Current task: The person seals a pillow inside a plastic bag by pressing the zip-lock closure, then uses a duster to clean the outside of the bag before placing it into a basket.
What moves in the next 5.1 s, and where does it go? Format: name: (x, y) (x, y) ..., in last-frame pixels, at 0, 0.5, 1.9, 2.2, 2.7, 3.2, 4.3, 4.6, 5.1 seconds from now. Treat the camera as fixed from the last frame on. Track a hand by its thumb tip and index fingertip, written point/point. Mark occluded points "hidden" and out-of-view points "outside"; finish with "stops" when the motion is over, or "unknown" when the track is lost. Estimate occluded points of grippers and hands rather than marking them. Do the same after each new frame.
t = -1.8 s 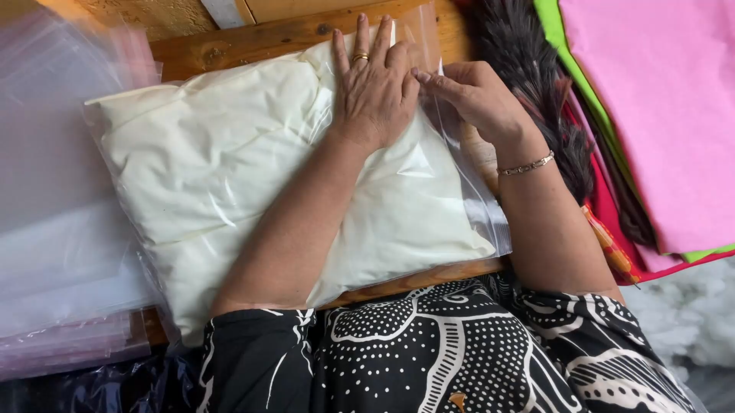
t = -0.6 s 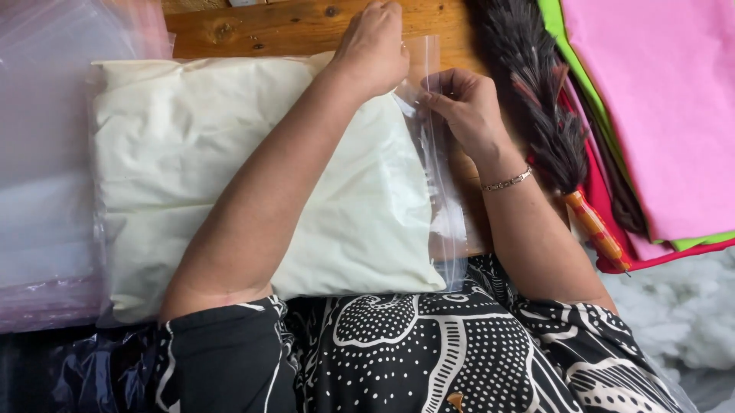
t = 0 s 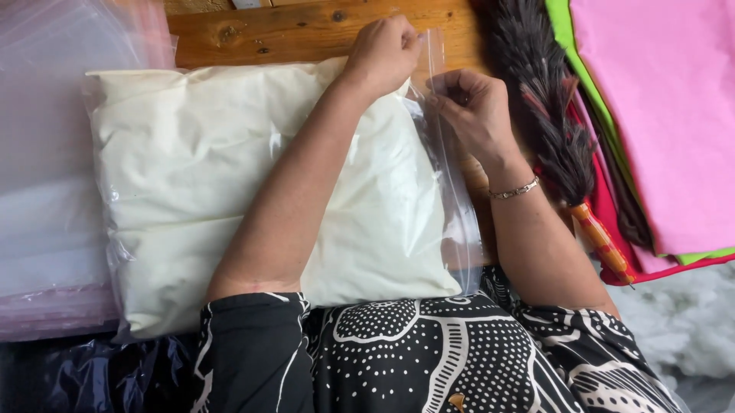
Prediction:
left hand: (425, 33)/(407, 50) (428, 35)/(420, 48) (429, 34)/(424, 48) (426, 33)/(419, 42) (422, 36)/(421, 46) (420, 52)/(423, 43) (421, 35)/(415, 42) stops
right hand: (428, 98)/(430, 85) (425, 101)/(432, 102) (420, 51)/(428, 53) (421, 50)/(442, 36) (422, 50)/(431, 60) (421, 47)/(429, 45) (424, 62)/(430, 63) stops

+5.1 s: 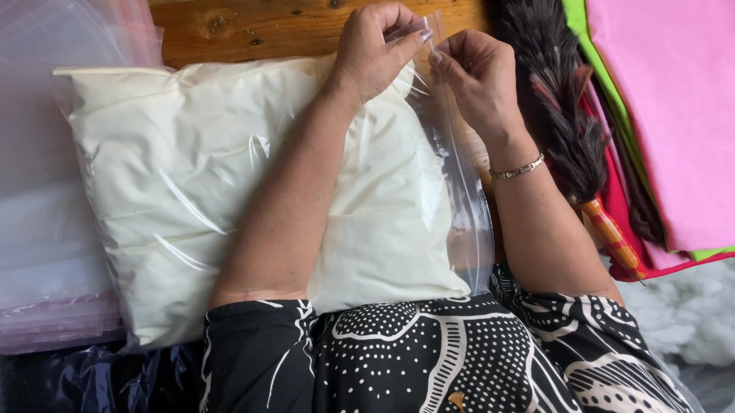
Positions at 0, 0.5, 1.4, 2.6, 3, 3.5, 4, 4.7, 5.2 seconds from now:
cream pillow in clear zip-lock bag: (270, 188) (270, 188) (269, 189) (268, 188) (268, 188) (269, 188) (268, 188) (272, 182) (277, 156)
left hand: (429, 31)/(421, 37) (435, 24)/(421, 46) (427, 16)/(417, 30) (430, 48)/(420, 40) (435, 26)/(422, 34) (433, 36)/(422, 43) (426, 16)/(414, 28) outside/(388, 9) (436, 37)/(436, 33)
right hand: (429, 52)/(437, 63) (424, 51)/(433, 59) (421, 71)/(434, 80) (424, 71)/(429, 69) (426, 64)/(432, 70) (422, 60)/(428, 69) (429, 76)/(438, 86) (430, 84)/(434, 100) (436, 68)/(438, 79)

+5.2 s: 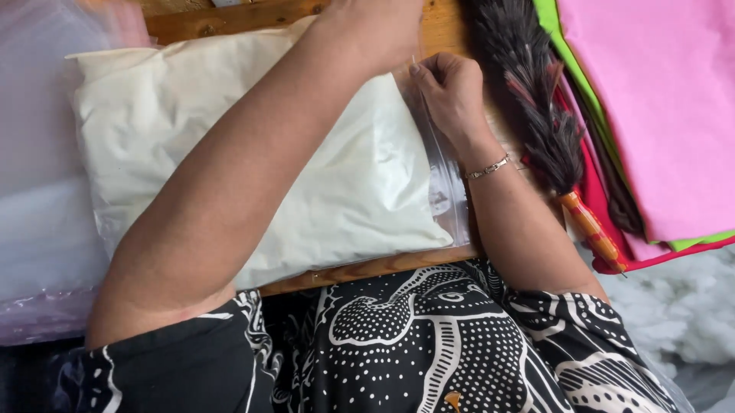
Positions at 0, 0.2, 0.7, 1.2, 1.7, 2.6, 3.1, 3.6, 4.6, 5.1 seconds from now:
left hand: (411, 39)/(411, 36) (408, 70)/(412, 62) (412, 81)/(416, 41) (407, 73)/(409, 35) (401, 73)/(403, 37) (401, 75)/(409, 41) (391, 68)/(389, 37) (390, 70)/(389, 36) (391, 69)/(386, 40) (388, 70)/(387, 32)
right hand: (415, 70)/(418, 80) (415, 75)/(421, 91) (417, 79)/(425, 96) (420, 75)/(426, 108) (420, 87)/(418, 98) (406, 72)/(411, 81) (403, 100)/(416, 117) (406, 99)/(419, 112) (400, 64)/(408, 79) (392, 71)/(409, 89)

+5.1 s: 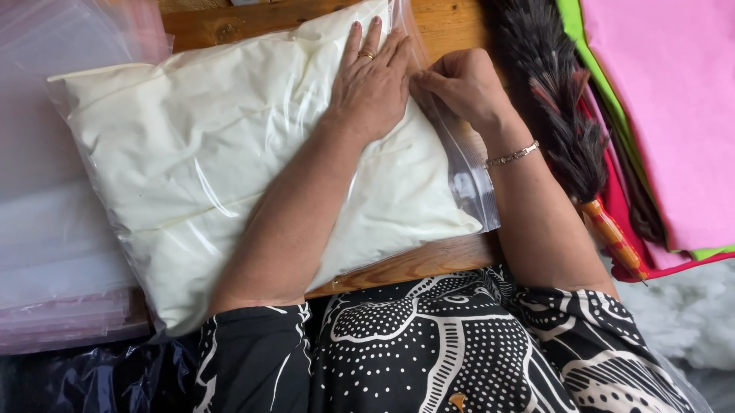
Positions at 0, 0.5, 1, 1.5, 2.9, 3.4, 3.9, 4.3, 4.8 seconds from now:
left hand: (411, 72)/(410, 34) (411, 74)/(409, 29) (413, 73)/(407, 23) (411, 73)/(417, 26) (426, 76)/(397, 30) (429, 78)/(392, 24) (472, 102)/(427, 87) (457, 171)/(448, 77) (461, 176)/(448, 68)
right hand: (415, 74)/(432, 92) (418, 72)/(429, 86) (418, 64)/(425, 73) (417, 74)/(432, 85) (446, 153)/(457, 174) (464, 187)/(468, 185) (463, 194)/(467, 190) (471, 182)/(479, 173) (469, 181)/(477, 174)

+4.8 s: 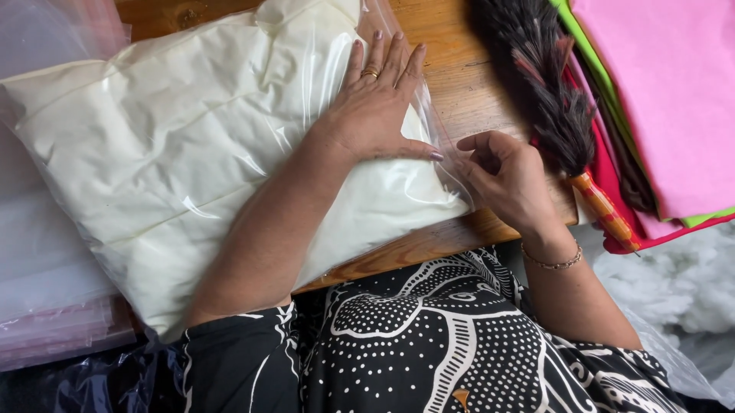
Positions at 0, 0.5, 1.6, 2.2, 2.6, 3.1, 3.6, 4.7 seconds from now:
left hand: (443, 158)/(422, 44) (444, 156)/(420, 45) (436, 118)/(406, 62) (432, 132)/(414, 100) (454, 173)/(433, 71) (454, 173)/(427, 86) (450, 173)/(416, 90) (451, 153)/(419, 78)
right hand: (452, 162)/(459, 154) (450, 158)/(459, 169) (452, 166)/(467, 168) (450, 164)/(464, 167) (453, 149)/(454, 119) (445, 128)/(437, 94) (453, 153)/(447, 151) (451, 162)/(463, 156)

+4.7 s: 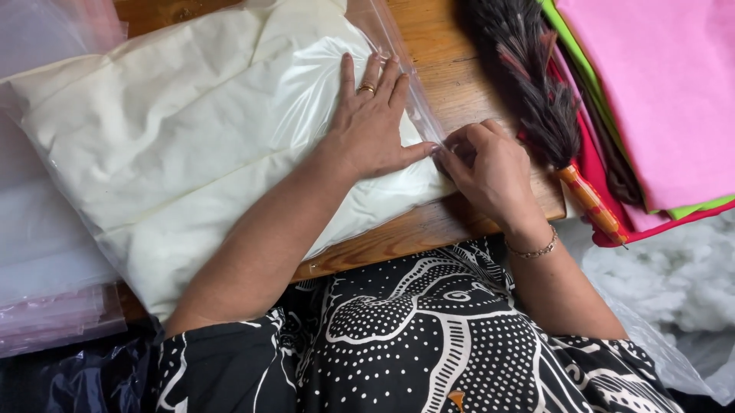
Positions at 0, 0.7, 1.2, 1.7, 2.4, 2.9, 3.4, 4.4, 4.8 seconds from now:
left hand: (438, 145)/(407, 72) (436, 146)/(407, 71) (439, 139)/(406, 71) (436, 134)/(406, 70) (437, 140)/(407, 66) (436, 142)/(409, 64) (437, 142)/(408, 62) (437, 142)/(403, 46) (438, 143)/(402, 43)
right hand: (438, 153)/(450, 148) (453, 165)/(466, 168) (451, 162)/(454, 145) (441, 155)/(451, 174) (454, 141)/(447, 151) (425, 114)/(429, 134) (422, 99)/(427, 118) (402, 74)/(416, 87) (402, 68)/(409, 83)

